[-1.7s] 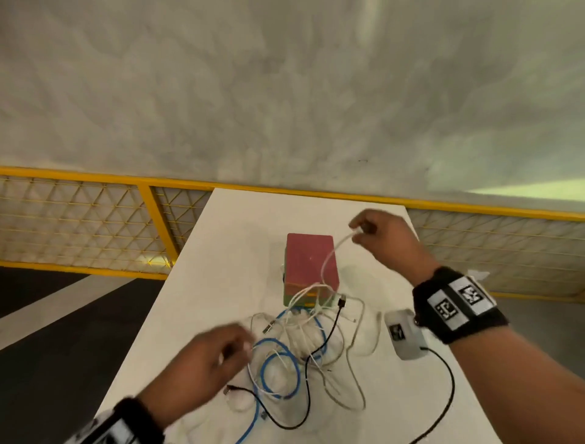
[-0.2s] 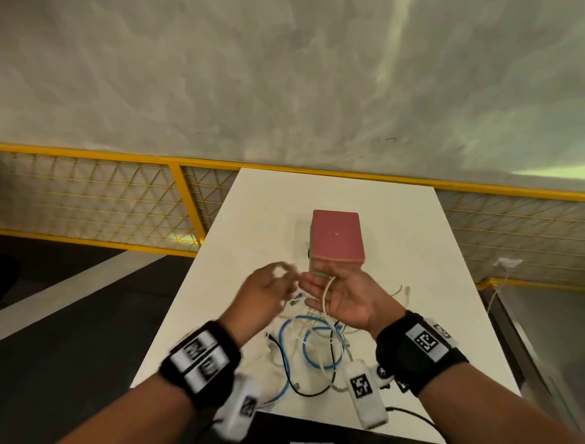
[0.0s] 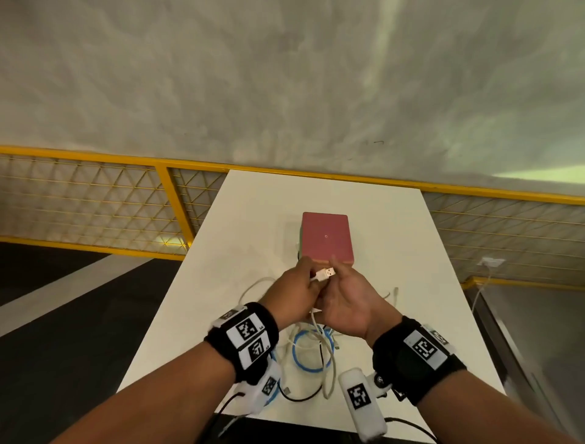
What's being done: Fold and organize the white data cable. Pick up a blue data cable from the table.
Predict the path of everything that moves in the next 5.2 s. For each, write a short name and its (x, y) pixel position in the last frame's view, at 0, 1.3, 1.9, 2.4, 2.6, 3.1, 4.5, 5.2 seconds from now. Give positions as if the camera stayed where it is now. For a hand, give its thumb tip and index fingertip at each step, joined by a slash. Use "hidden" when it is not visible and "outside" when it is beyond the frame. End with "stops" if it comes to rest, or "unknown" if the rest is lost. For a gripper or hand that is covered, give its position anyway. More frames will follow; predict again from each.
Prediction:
white data cable: (317, 307) (278, 358) (235, 358) (261, 306) (268, 302) (310, 270) (313, 284) (277, 298)
left hand: (322, 278)/(327, 272) (284, 367)/(285, 379) (233, 360)/(242, 355) (275, 292)/(293, 296) (277, 259)/(305, 274) (325, 228)/(345, 243) (328, 252)/(330, 248) (294, 296)/(275, 296)
right hand: (330, 257)/(299, 271) (353, 252)/(344, 249) (378, 279)/(374, 279) (344, 313)/(334, 307) (348, 296)/(337, 295) (347, 234)/(351, 225) (323, 255)/(305, 253) (344, 244)/(338, 240)

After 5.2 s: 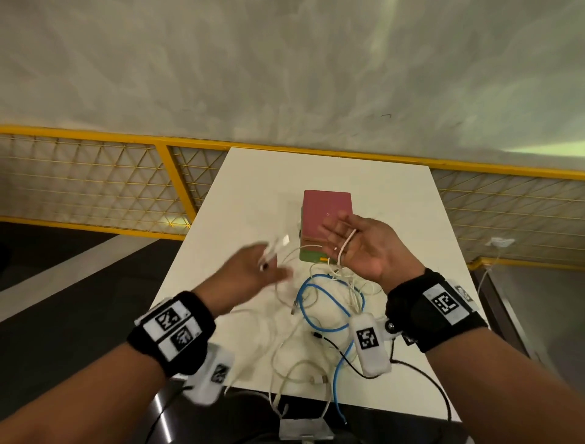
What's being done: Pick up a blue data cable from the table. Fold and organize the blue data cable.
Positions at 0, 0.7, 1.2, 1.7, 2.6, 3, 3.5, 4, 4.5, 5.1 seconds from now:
white data cable: (274, 275) (277, 280) (249, 266) (260, 274) (267, 280) (280, 275) (305, 289) (277, 280) (285, 282) (290, 269)
blue data cable: (329, 311) (329, 311) (329, 311) (329, 311) (329, 311) (327, 250) (355, 194) (355, 224) (363, 248) (380, 230)
left hand: (291, 273)/(272, 272) (300, 260)/(295, 263) (275, 205)/(282, 211) (289, 225)/(301, 231) (290, 239)/(298, 243) (301, 231)/(310, 240) (333, 264)/(336, 255) (298, 229)/(299, 240) (305, 232)/(306, 254) (304, 216)/(314, 230)
right hand: (345, 220)/(338, 217) (331, 284)/(323, 293) (312, 382)/(290, 382) (313, 273)/(305, 273) (324, 336)/(331, 326) (339, 226)/(342, 232) (396, 114)/(392, 115) (365, 251)/(374, 244) (315, 296)/(322, 294) (335, 226)/(327, 218)

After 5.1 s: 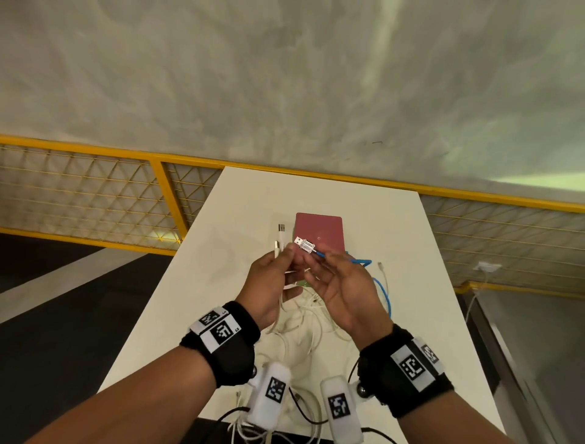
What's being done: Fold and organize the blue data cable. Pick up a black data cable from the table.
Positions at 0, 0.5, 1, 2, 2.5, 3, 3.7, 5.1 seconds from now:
white data cable: (279, 298) (285, 296) (275, 322) (285, 330) (232, 326) (246, 316) (252, 319) (255, 312)
blue data cable: (367, 273) (360, 283) (322, 286) (312, 332) (296, 382) (299, 379) (297, 362) (301, 375)
thin white data cable: hidden hidden hidden hidden (311, 308) (311, 308) (339, 294) (349, 240)
left hand: (294, 244)/(304, 259) (288, 239)/(306, 242) (297, 276)/(280, 300) (311, 324)/(311, 316) (266, 278)/(256, 284) (276, 236)/(279, 257) (282, 257)/(285, 259) (289, 250)/(294, 249)
right hand: (326, 254)/(317, 246) (294, 261)/(287, 250) (350, 251)/(350, 254) (321, 269)/(306, 269) (325, 286)/(319, 287) (309, 350)/(297, 346) (299, 305)/(301, 306) (395, 186)/(372, 198)

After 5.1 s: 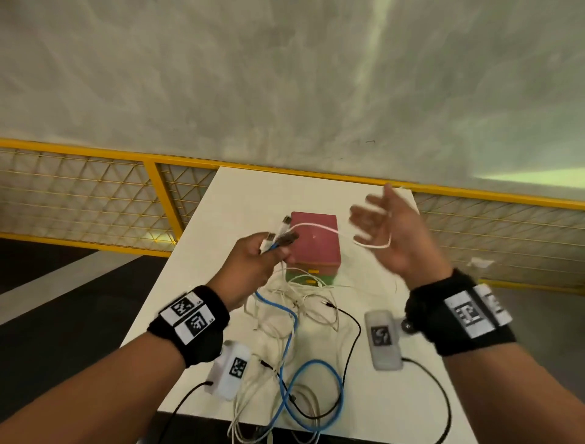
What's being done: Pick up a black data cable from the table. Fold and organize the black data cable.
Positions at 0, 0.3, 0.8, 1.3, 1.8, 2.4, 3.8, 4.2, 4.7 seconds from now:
white data cable: (251, 309) (260, 313) (260, 311) (250, 318) (248, 315) (267, 321) (261, 314) (166, 297) (279, 317)
blue data cable: (297, 368) (297, 370) (296, 370) (296, 370) (294, 369) (299, 371) (290, 368) (257, 370) (278, 367)
thin white data cable: (343, 236) (336, 282) (333, 270) (369, 236) (325, 268) (324, 298) (297, 318) (267, 270) (311, 294)
left hand: (284, 248)/(289, 247) (304, 260)/(307, 265) (313, 265)/(314, 261) (292, 278)/(287, 276) (280, 269)/(279, 271) (282, 271)/(301, 249) (265, 227)/(269, 254) (166, 202)/(172, 220) (325, 276)/(331, 267)
right hand: (387, 183)/(365, 195) (311, 245)/(297, 270) (318, 248)/(316, 270) (357, 204)/(361, 208) (344, 290)/(372, 314) (312, 278)/(310, 283) (284, 296)/(287, 332) (358, 282)/(377, 293) (309, 283)/(303, 283)

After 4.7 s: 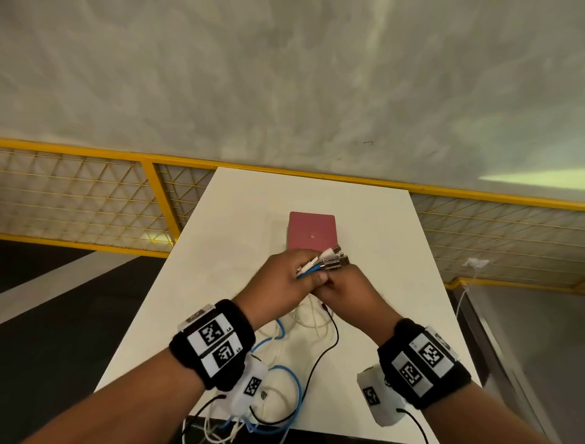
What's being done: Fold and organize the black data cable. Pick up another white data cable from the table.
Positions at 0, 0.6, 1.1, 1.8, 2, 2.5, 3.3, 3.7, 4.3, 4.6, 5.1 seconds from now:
white data cable: (279, 316) (264, 387) (264, 321) (250, 365) (242, 355) (217, 319) (237, 309) (259, 313) (273, 307) (274, 322) (204, 342)
blue data cable: (279, 366) (266, 406) (273, 372) (264, 391) (265, 386) (262, 375) (265, 360) (277, 363) (287, 371) (285, 368) (260, 378)
black data cable: (311, 375) (311, 375) (311, 375) (311, 375) (311, 375) (311, 375) (313, 372) (311, 317) (309, 337) (306, 328) (283, 318)
thin white data cable: (311, 293) (361, 282) (324, 277) (376, 262) (379, 269) (308, 375) (283, 346) (283, 340) hidden hidden hidden
left hand: (324, 276)/(330, 267) (291, 384)/(277, 378) (316, 250)/(302, 253) (272, 360)/(268, 352) (278, 321)/(262, 317) (258, 296)/(256, 285) (266, 220)/(286, 240) (295, 238)/(307, 254) (301, 222)/(318, 233) (304, 247)/(322, 262) (263, 268)/(266, 292)
right hand: (308, 282)/(303, 282) (374, 246)/(367, 247) (327, 262)/(325, 265) (389, 231)/(387, 230) (384, 230)/(379, 227) (350, 376)/(343, 379) (330, 339)/(326, 338) (324, 277)/(331, 263) (311, 281)/(297, 304) (306, 283)/(307, 293) (351, 291)/(352, 290)

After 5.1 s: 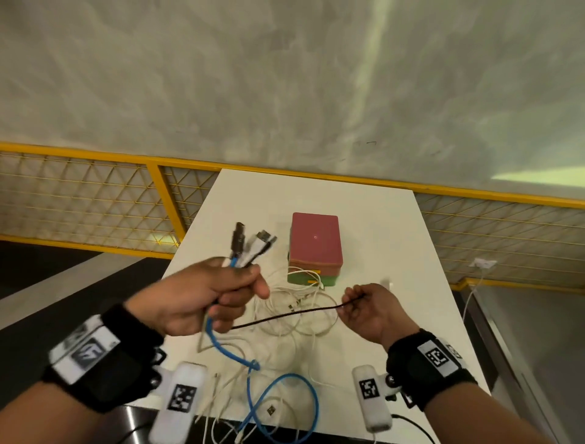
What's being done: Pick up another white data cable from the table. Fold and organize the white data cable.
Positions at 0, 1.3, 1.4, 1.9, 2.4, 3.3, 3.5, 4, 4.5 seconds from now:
white data cable: (206, 341) (208, 304) (208, 304) (215, 292) (230, 299) (254, 295) (253, 313) (189, 258) (259, 316)
blue data cable: (261, 377) (252, 324) (253, 323) (252, 312) (263, 322) (281, 321) (285, 331) (202, 331) (264, 334)
black data cable: (279, 316) (242, 291) (242, 289) (245, 278) (261, 300) (296, 300) (298, 310) (204, 282) (287, 320)
second white data cable: (304, 304) (304, 304) (289, 276) (286, 263) (296, 259) (311, 230) hidden (306, 285) (305, 281)
left hand: (263, 268)/(267, 292) (240, 240)/(253, 268) (239, 241)/(251, 269) (243, 225)/(258, 247) (270, 227)/(284, 243) (292, 194)/(311, 193) (299, 222)/(316, 231) (128, 93)/(160, 128) (323, 262)/(324, 245)
right hand: (354, 291)/(354, 290) (330, 289)/(325, 285) (325, 287)/(325, 286) (337, 279)/(336, 278) (327, 293)/(325, 288) (310, 241)/(294, 265) (309, 227)/(298, 238) (340, 251)/(339, 253) (334, 213)/(305, 219)

